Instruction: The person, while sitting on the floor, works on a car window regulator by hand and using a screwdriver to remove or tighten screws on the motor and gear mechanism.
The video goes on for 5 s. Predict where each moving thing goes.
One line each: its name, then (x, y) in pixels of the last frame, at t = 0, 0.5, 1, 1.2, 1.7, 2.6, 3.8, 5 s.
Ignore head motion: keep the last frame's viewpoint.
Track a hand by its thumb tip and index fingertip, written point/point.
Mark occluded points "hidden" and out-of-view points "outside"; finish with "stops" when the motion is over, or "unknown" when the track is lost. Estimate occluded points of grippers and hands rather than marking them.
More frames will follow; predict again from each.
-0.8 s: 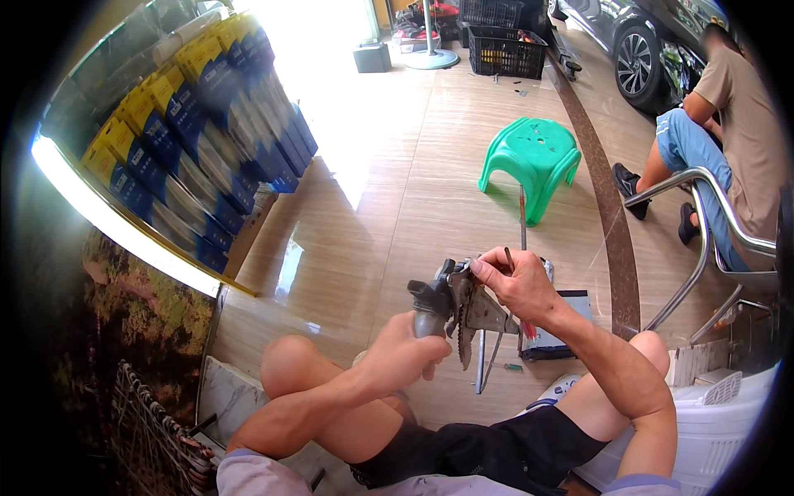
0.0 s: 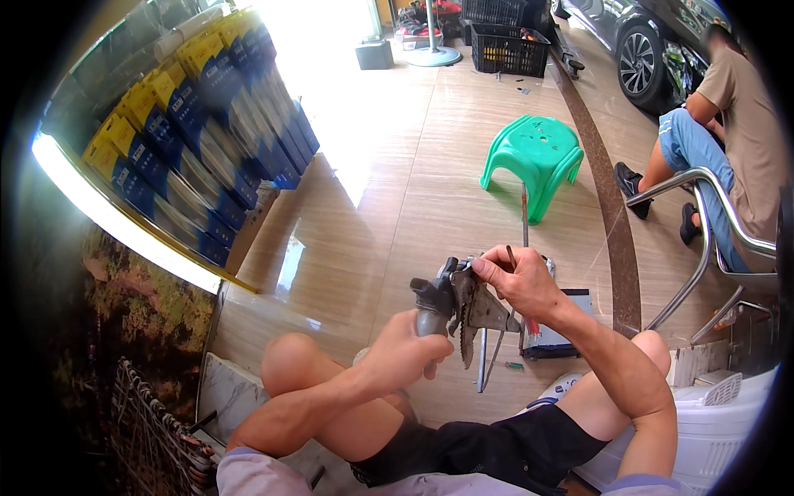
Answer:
right hand: (477, 263)/(480, 273) (476, 266)/(477, 267) (478, 271)/(478, 269) (477, 266)/(479, 269) (478, 268)/(478, 272) (479, 264)/(481, 275) (478, 263)/(481, 272) (580, 319)/(579, 319)

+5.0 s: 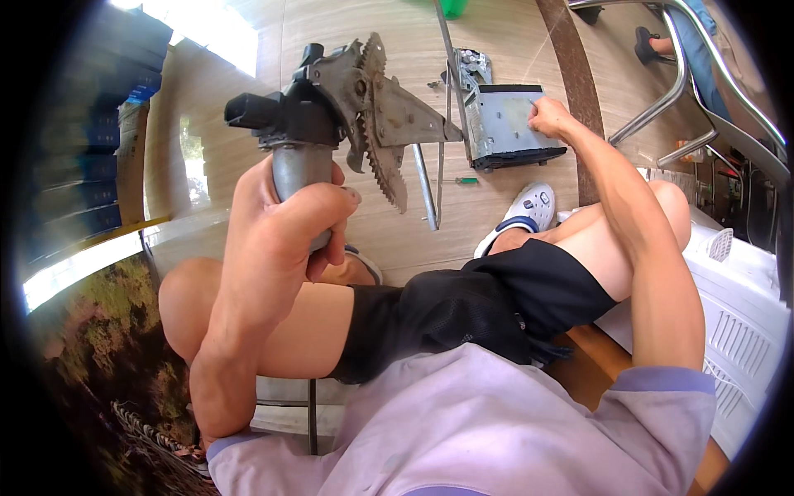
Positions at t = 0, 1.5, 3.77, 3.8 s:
window regulator motor: (298, 139) (161, 131) outside outside
metal regulator arm with toothed gear: (397, 122) (356, 94) (371, 125) (371, 125)
left hand: (343, 187)/(337, 185) (208, 150)/(210, 148) outside outside
right hand: (533, 122)/(532, 122) (373, 109)/(369, 90) (440, 43)/(449, 84) (438, 59)/(446, 91)

